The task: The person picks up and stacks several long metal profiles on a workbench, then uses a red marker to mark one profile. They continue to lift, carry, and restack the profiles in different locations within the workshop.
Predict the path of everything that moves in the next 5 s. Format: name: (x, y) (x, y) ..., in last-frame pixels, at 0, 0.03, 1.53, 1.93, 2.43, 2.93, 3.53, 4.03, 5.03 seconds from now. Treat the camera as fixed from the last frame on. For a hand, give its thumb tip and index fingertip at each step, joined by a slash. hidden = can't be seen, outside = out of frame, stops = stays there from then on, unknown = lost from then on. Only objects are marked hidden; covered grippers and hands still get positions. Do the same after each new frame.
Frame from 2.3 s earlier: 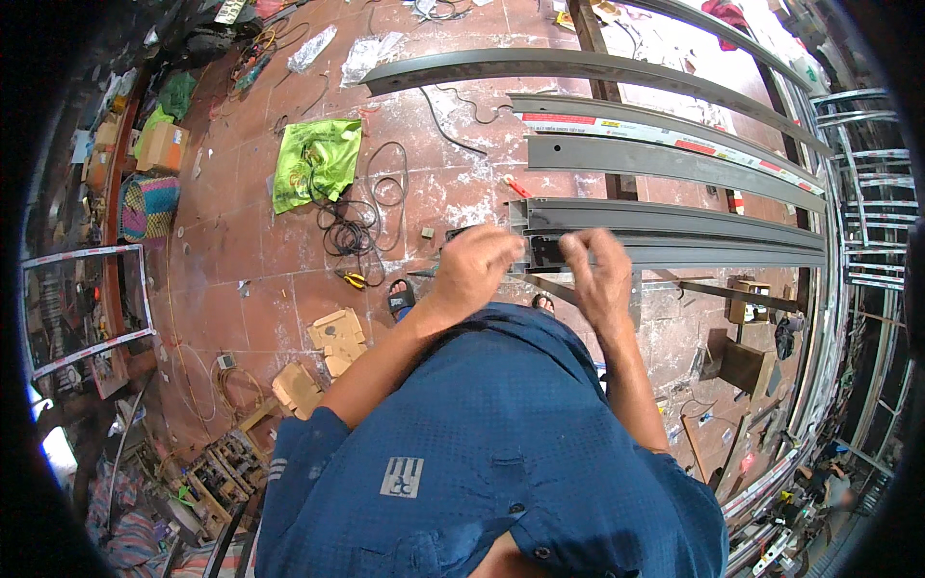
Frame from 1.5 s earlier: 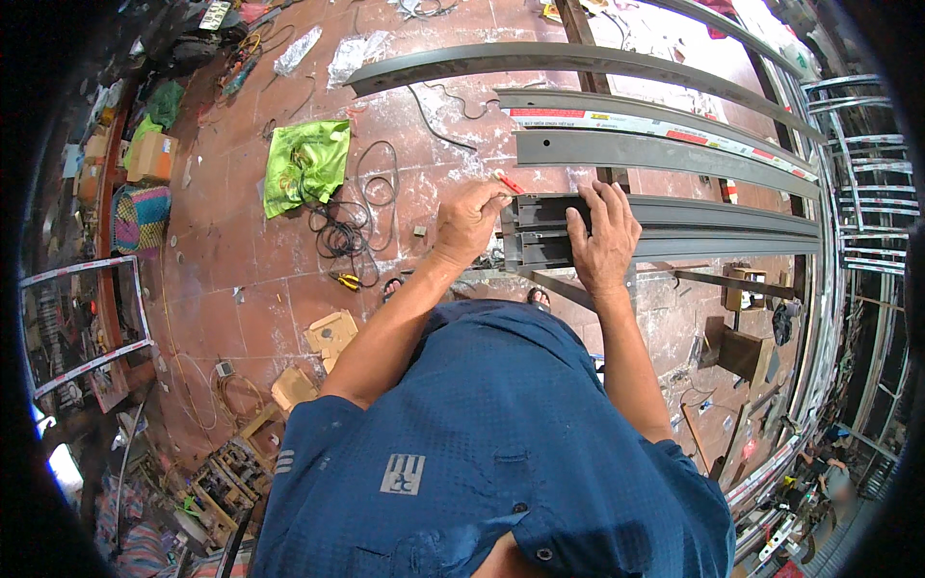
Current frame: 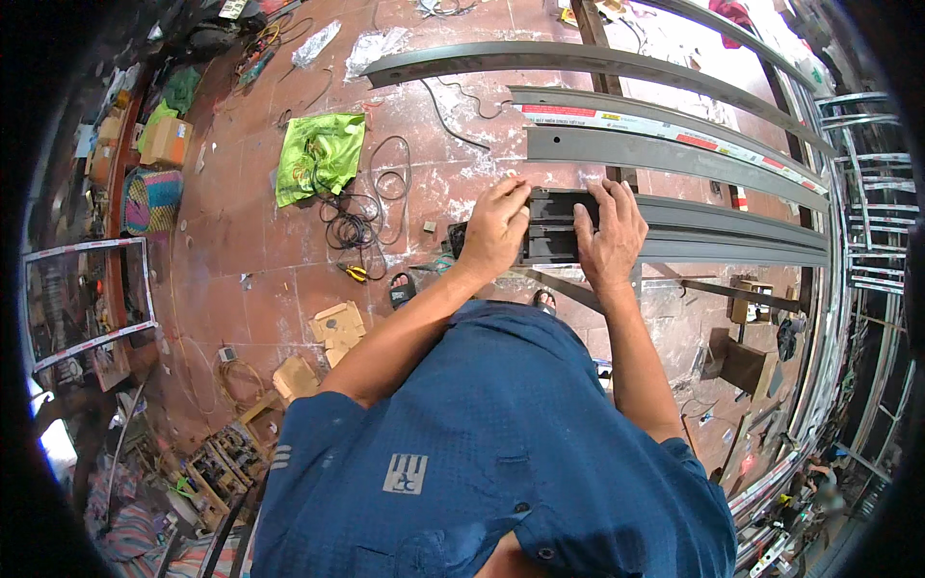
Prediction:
dark grey grooved metal profile: (679, 247) (680, 247) (638, 233) (660, 238) (678, 236) (688, 237) (681, 235) stops
dark grey grooved metal profile: (679, 217) (680, 217) (658, 208) (666, 209) (680, 209) (693, 209) (684, 209) stops
left hand: (525, 214)/(530, 186) (525, 214)/(530, 186) (230, 421)/(247, 462) (255, 499)/(232, 526) (200, 525)/(283, 524) (248, 408)/(377, 442) unknown
right hand: (580, 208)/(595, 185) (580, 208)/(595, 185) (600, 205)/(608, 181) (593, 205)/(605, 180) (574, 203)/(590, 179) stops

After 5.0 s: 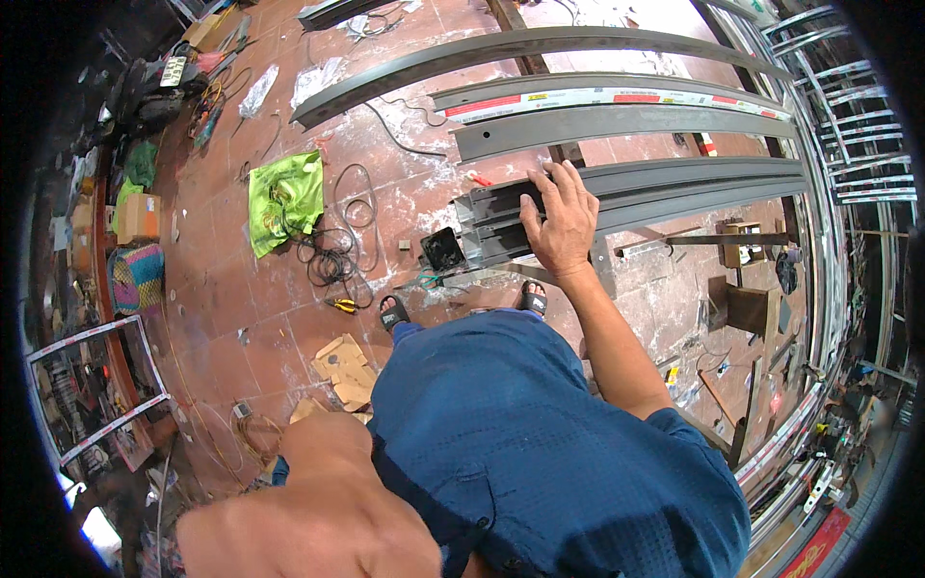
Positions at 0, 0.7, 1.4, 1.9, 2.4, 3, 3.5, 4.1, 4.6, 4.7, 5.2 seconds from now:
dark grey grooved metal profile: (636, 207) (652, 200) (640, 204) (638, 205) (639, 204) (639, 202) (643, 203) (668, 213) (655, 215) (652, 214) (642, 209)
dark grey grooved metal profile: (632, 178) (643, 176) (636, 178) (635, 180) (635, 179) (636, 178) (636, 177) (662, 179) (651, 180) (649, 180) (644, 178)

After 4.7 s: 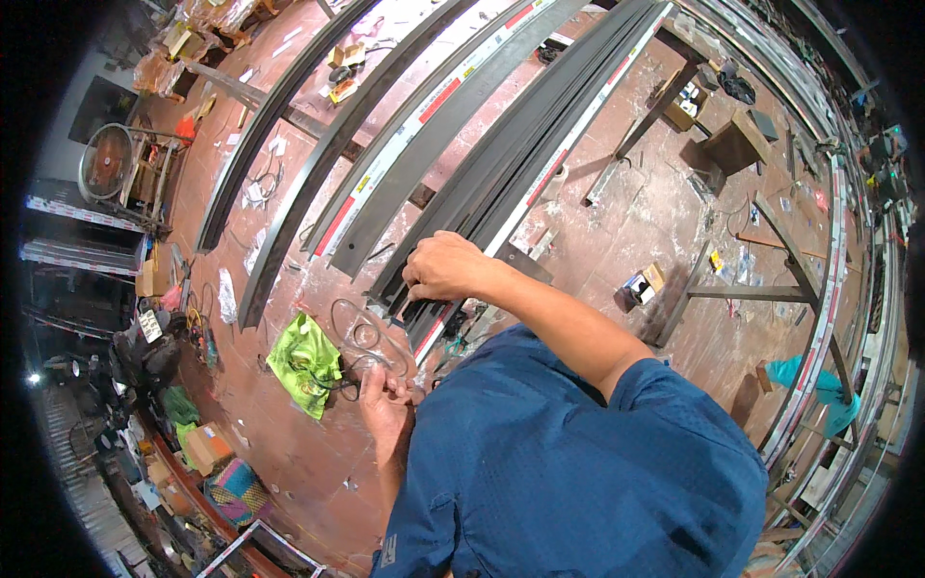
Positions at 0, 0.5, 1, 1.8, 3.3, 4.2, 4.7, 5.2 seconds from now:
dark grey grooved metal profile: (532, 176) (522, 180) (540, 176) (523, 179) (511, 162) stops
left hand: (372, 364)/(381, 373) (373, 363)/(380, 374) (373, 361)/(377, 370) (434, 352)/(395, 328) (430, 357)/(409, 344) (430, 356)/(417, 345) stops
right hand: (415, 296)/(421, 288) (414, 296)/(419, 285) (421, 305)/(431, 292) (437, 263)/(410, 230) (431, 249)/(410, 224) (431, 247)/(410, 224) unknown

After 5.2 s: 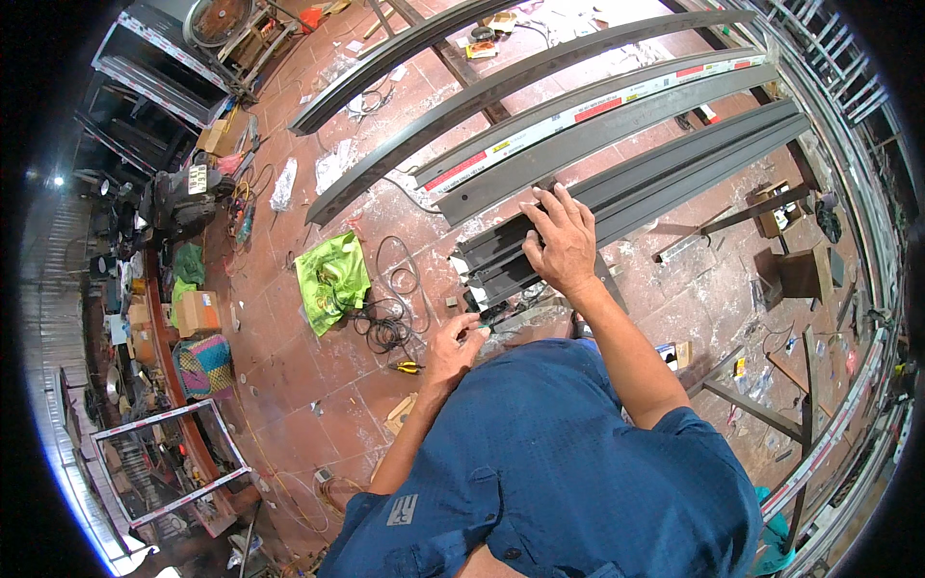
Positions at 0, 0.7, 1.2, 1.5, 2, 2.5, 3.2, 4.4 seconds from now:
dark grey grooved metal profile: (643, 197) (643, 196) (643, 195) (643, 193) (640, 200) (641, 215) (645, 202) (699, 157)
dark grey grooved metal profile: (630, 175) (630, 173) (631, 172) (630, 170) (627, 176) (628, 186) (630, 182) (689, 134)
left hand: (484, 331)/(476, 317) (479, 276)/(475, 270) (437, 265)/(434, 252) (456, 245)/(455, 236) (433, 260)/(436, 251) (449, 328)/(452, 328) (415, 246)/(398, 235) (562, 220)/(555, 151)
right hand: (537, 235)/(528, 205) (535, 234)/(528, 205) (534, 233)/(528, 205) (534, 231)/(527, 204) (537, 232)/(523, 207) (544, 235)/(529, 210) (533, 237)/(526, 212) (641, 330)/(642, 328)

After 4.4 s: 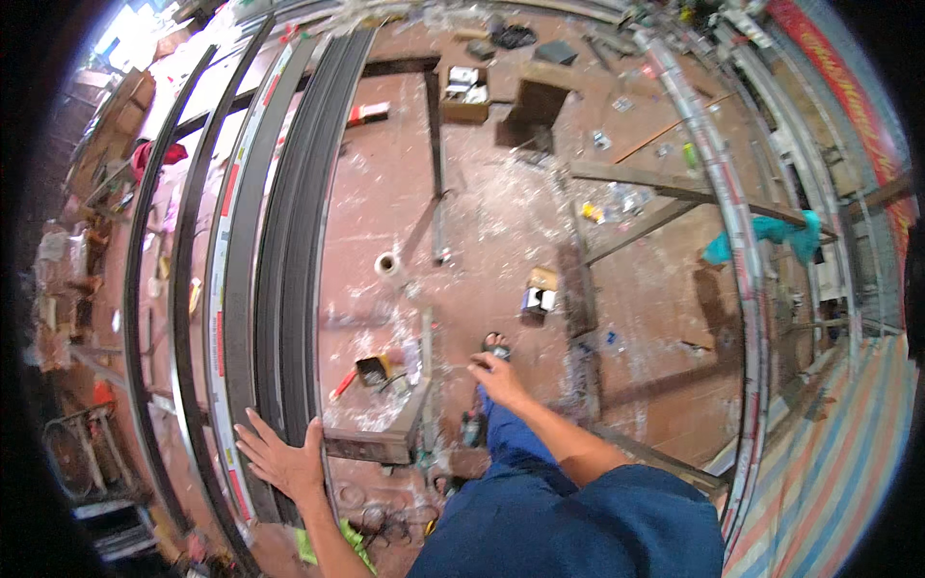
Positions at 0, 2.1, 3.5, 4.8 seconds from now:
dark grey grooved metal profile: (303, 260) (303, 260) (330, 167) (662, 115)
dark grey grooved metal profile: (277, 257) (277, 257) (306, 156) (664, 75)
flat grey metal profile with hole: (246, 260) (263, 195) (284, 149) (653, 46)
grey metal profile with red-white label: (220, 260) (233, 198) (265, 134) (647, 21)
left hand: (312, 425)/(246, 407) (256, 341)/(212, 350) (239, 285)/(246, 295) (506, 7)/(500, 20)
right hand: (471, 366)/(474, 357) (448, 257)/(448, 268) (321, 222)/(304, 258) (673, 116)/(645, 86)

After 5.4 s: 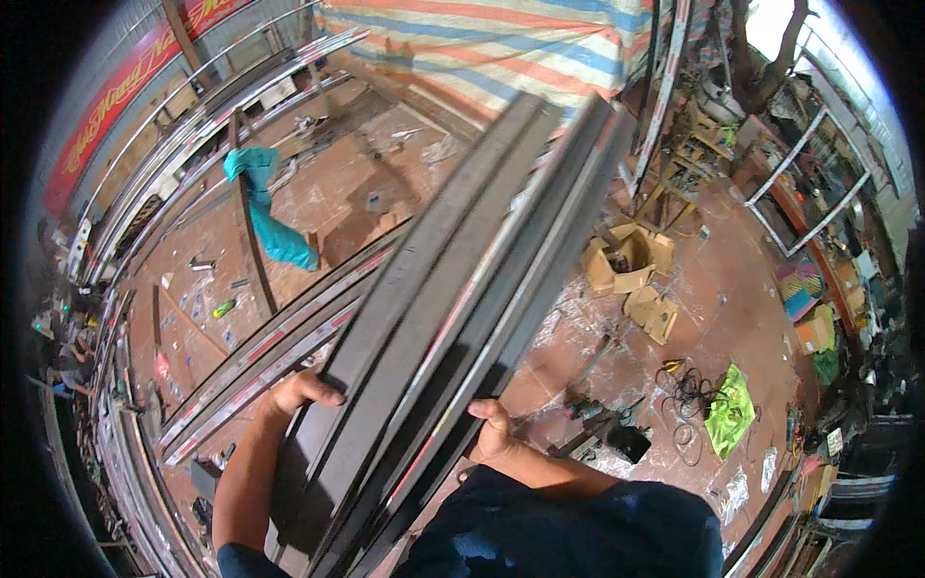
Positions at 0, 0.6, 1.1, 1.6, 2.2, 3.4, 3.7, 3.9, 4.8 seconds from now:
dark grey grooved metal profile: (499, 347) (493, 346) (402, 388) (379, 375) (379, 375) (379, 375) (379, 375) hidden hidden
dark grey grooved metal profile: (465, 332) (473, 321) (388, 370) (373, 352) (373, 352) (373, 352) (373, 352) hidden hidden
flat grey metal profile with hole: (419, 311) (452, 298) (373, 328) (356, 326) (356, 326) (356, 326) (356, 326) hidden hidden
grey metal profile with red-white label: (387, 296) (436, 279) (363, 307) (347, 307) (347, 307) (347, 307) (347, 307) hidden hidden
left hand: (329, 392)/(338, 393) (424, 307)/(407, 313) (436, 345)/(408, 306) (370, 418)/(332, 402) (433, 564)/(412, 568) (234, 477)/(236, 477) (215, 431)/(217, 429) (197, 416)/(201, 416) (173, 383)/(176, 385)
right hand: (473, 408)/(444, 393) (497, 350)/(478, 337) (482, 311)/(464, 303) (479, 303)/(460, 306) (362, 435)/(377, 416) (409, 422)/(427, 420) (374, 454)/(391, 459) (315, 480)/(328, 487) (249, 391)/(253, 397)

